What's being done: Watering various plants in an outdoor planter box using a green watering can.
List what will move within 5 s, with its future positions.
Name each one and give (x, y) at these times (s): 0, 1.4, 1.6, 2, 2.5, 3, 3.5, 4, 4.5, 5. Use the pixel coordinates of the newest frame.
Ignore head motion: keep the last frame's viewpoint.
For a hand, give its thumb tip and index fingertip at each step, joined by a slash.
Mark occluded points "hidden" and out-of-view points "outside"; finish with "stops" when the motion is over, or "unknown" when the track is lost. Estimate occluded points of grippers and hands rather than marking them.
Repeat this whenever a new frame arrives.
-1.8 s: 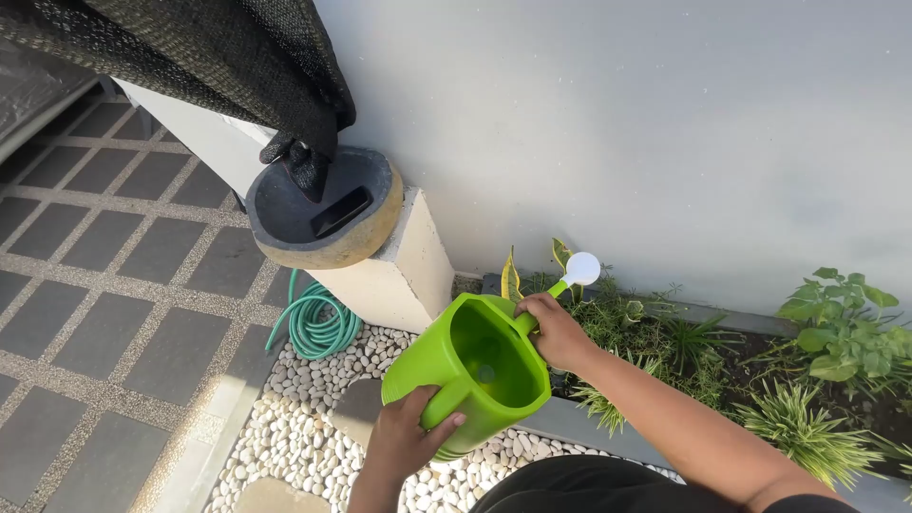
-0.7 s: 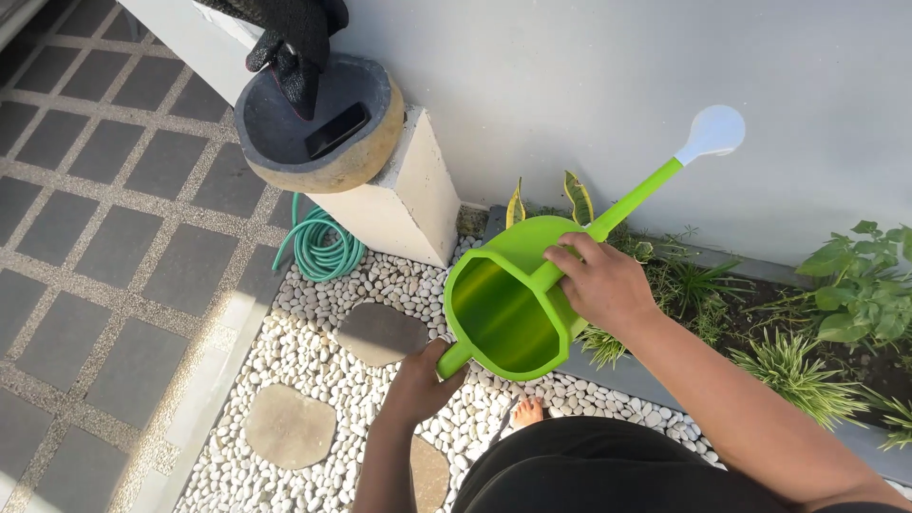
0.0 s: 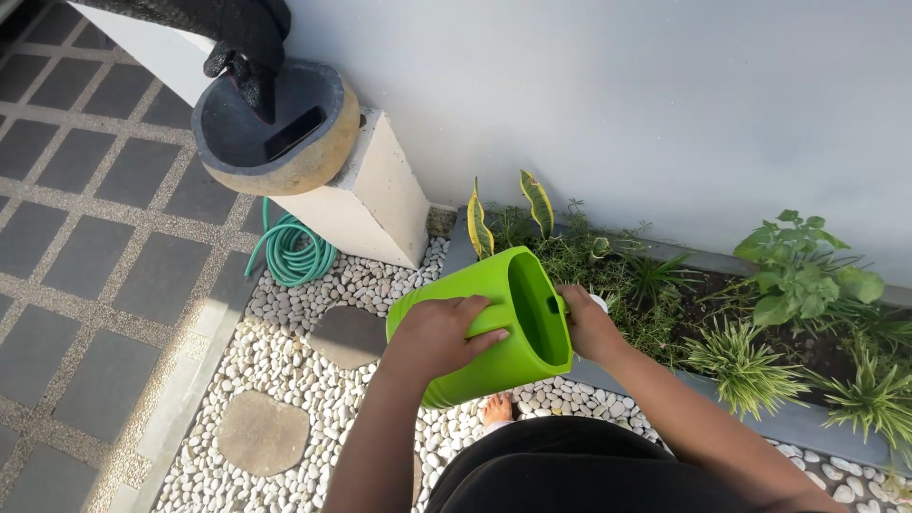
green watering can: (484, 328) (582, 288) (598, 297) (597, 302) (605, 306) (609, 330) (621, 337) (650, 344) (698, 345) (713, 364)
left hand: (503, 334)/(487, 305) (566, 326)/(555, 296) (618, 320)/(592, 296) (649, 326)/(612, 300) (537, 354)/(532, 346) (586, 351)/(575, 324) (667, 375)/(627, 341) (583, 369)/(569, 353) (639, 375)/(626, 348) (763, 406)/(725, 367)
right hand: (560, 313)/(550, 293) (652, 272)/(641, 245) (655, 277)/(654, 258) (643, 289)/(652, 265) (662, 302)/(650, 275) (680, 341)/(676, 317) (676, 359)/(678, 336) (703, 356)/(704, 328) (775, 364)/(772, 336) (761, 380)/(773, 357)

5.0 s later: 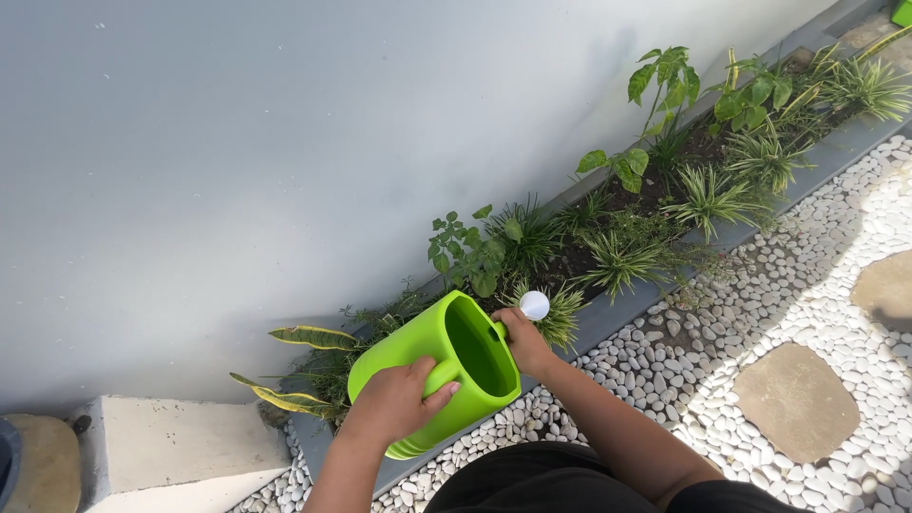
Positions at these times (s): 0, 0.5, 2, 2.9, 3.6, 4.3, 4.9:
green watering can: (439, 373) (445, 392) (371, 411) (462, 303) (510, 275) (548, 231) (562, 211)
left hand: (454, 388)/(425, 380) (442, 423)/(417, 408) (384, 452)/(356, 435) (466, 337)/(455, 321) (542, 274)/(504, 269) (549, 286)/(528, 273) (599, 209)/(570, 212)
right hand: (495, 343)/(488, 322) (496, 349)/(480, 334) (424, 345)/(411, 322) (480, 247)/(467, 230) (528, 231)/(512, 210) (573, 186)/(553, 170) (590, 187)/(585, 158)

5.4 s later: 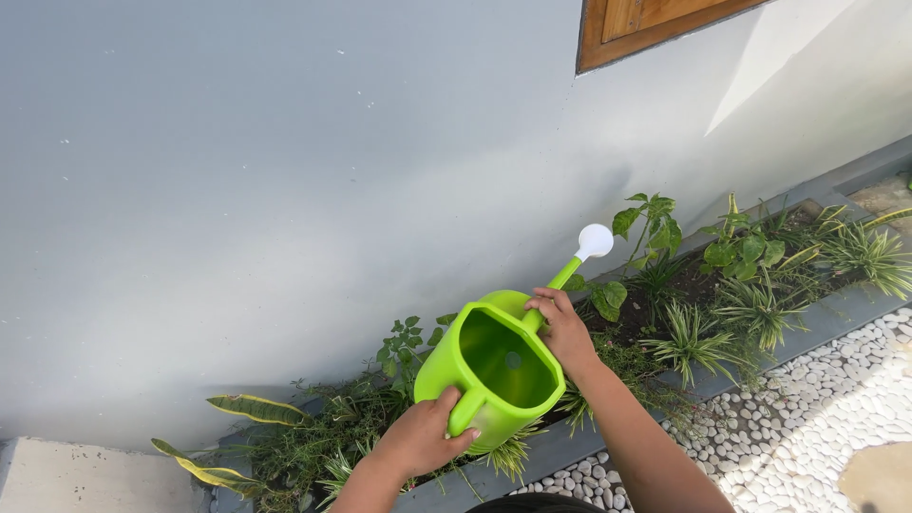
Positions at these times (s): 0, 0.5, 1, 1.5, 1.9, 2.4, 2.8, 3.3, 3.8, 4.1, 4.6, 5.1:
green watering can: (492, 370) (470, 389) (477, 413) (479, 423) (496, 386) (503, 377) (507, 383) (475, 396) (427, 420) (421, 449) (417, 450) (401, 435)
left hand: (476, 435)/(457, 408) (443, 448)/(437, 425) (480, 434)/(470, 406) (450, 481)/(435, 460) (478, 453)/(462, 429) (504, 416)/(486, 402) (511, 417)/(496, 399) (453, 462)/(440, 435) outside/(397, 506) outside/(396, 493) outside/(395, 486) outside
right hand: (538, 329)/(526, 309) (529, 362)/(519, 337) (541, 395)/(542, 369) (532, 383)/(521, 360) (541, 341)/(526, 320) (539, 338)/(543, 318) (548, 348)/(547, 326) (511, 351)/(503, 332) (457, 375)/(437, 359) (457, 395)/(443, 377) (461, 389)/(450, 383) (434, 389)/(409, 375)

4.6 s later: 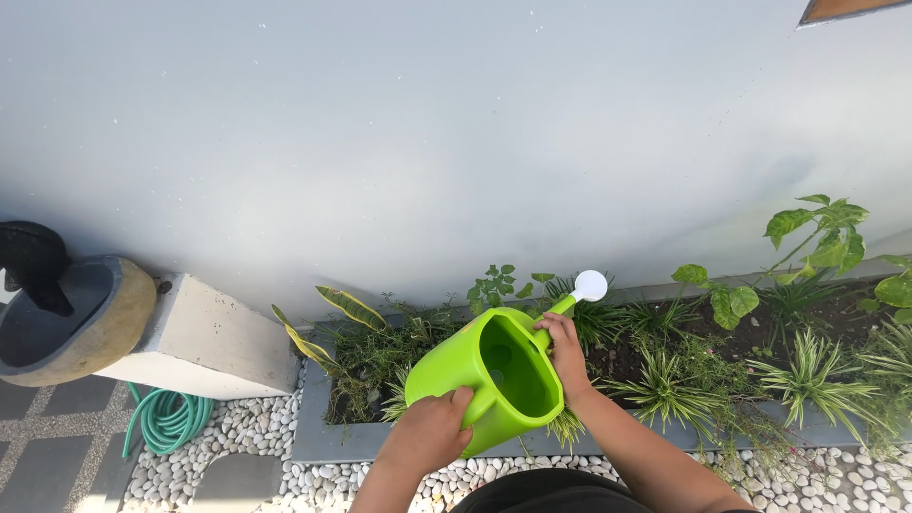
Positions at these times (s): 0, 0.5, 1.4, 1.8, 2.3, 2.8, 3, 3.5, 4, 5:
green watering can: (487, 379) (477, 362) (449, 401) (445, 389) (425, 400) (401, 412) (408, 407) (409, 381) (334, 410) (289, 415)
left hand: (465, 432)/(463, 402) (453, 448)/(440, 420) (428, 450)/(423, 423) (416, 450)/(411, 425) (414, 495)/(398, 467) (406, 427)/(390, 413) (425, 408)/(404, 404) (387, 464)/(378, 457) (313, 452)/(304, 436) (257, 459)/(244, 456)
right hand: (541, 340)/(532, 331) (516, 331)/(498, 310) (493, 332)/(486, 338) (494, 358)/(480, 331) (451, 360)/(431, 343) (442, 338)/(435, 344) (448, 334)/(446, 340) (439, 341)/(415, 322) (391, 357)/(373, 339) (343, 373)/(341, 351)

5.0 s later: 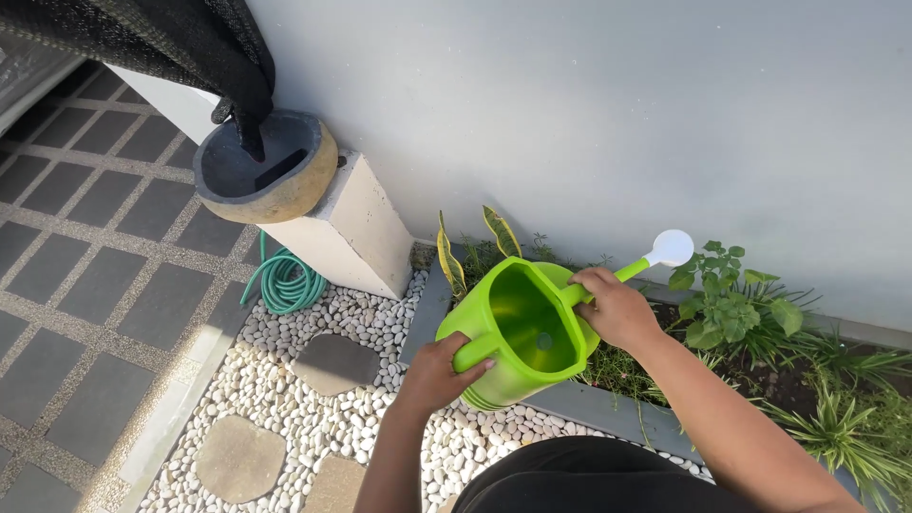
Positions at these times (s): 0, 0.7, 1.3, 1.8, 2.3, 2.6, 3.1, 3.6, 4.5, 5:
green watering can: (519, 331) (525, 343) (553, 380) (523, 381) (467, 351) (465, 353) (461, 360) (430, 345) (414, 347) (435, 338)
left hand: (492, 364)/(471, 355) (548, 347)/(528, 326) (596, 392)/(569, 365) (511, 452)/(491, 444) (473, 388)/(453, 368) (491, 365)/(467, 350) (484, 379)/(458, 362) (429, 434)/(410, 437) (420, 335)/(408, 333) (418, 383)/(407, 366)
right hand: (581, 306)/(575, 282) (604, 342)/(597, 327) (609, 370)/(605, 348) (561, 341)/(545, 337) (514, 306)/(502, 295) (518, 308)/(512, 313) (516, 320)/(506, 320) (458, 308)/(435, 300) (466, 287)/(457, 297) (486, 294)/(471, 288)

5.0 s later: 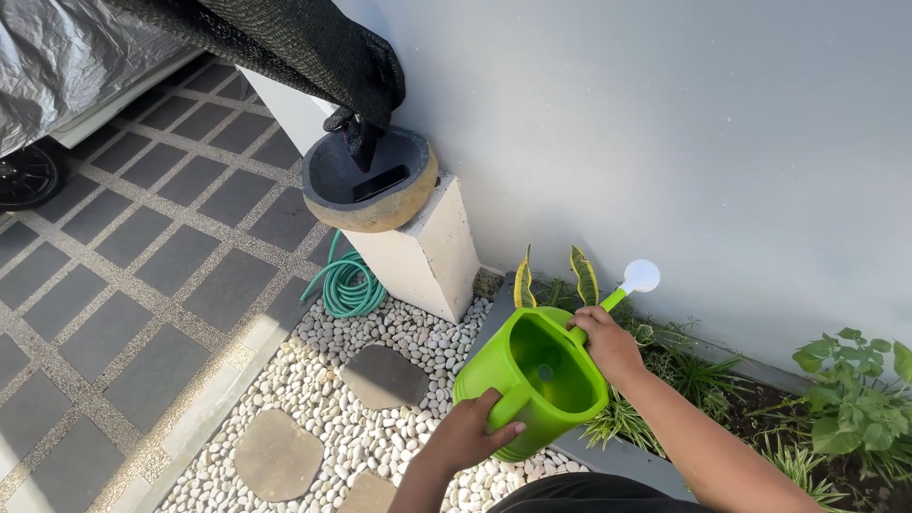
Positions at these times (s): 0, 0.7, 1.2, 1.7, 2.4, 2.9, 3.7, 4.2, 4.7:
green watering can: (533, 379) (480, 360) (469, 353) (485, 347) (475, 401) (496, 414) (506, 396) (542, 418) (553, 410)
left hand: (523, 428)/(505, 405) (470, 390)/(465, 374) (492, 362)/(474, 357) (454, 395)/(450, 378) (485, 432)/(462, 411) (542, 421)/(509, 404) (445, 459)/(439, 447) (541, 424)/(529, 388) (585, 432)/(572, 396)
right hand: (587, 341)/(570, 331) (519, 307)/(507, 301) (525, 296)/(512, 307) (537, 307)/(516, 295) (525, 346)/(515, 340) (547, 345)/(534, 360) (559, 379)/(545, 355) (605, 411)/(597, 389) (617, 425)/(613, 389)

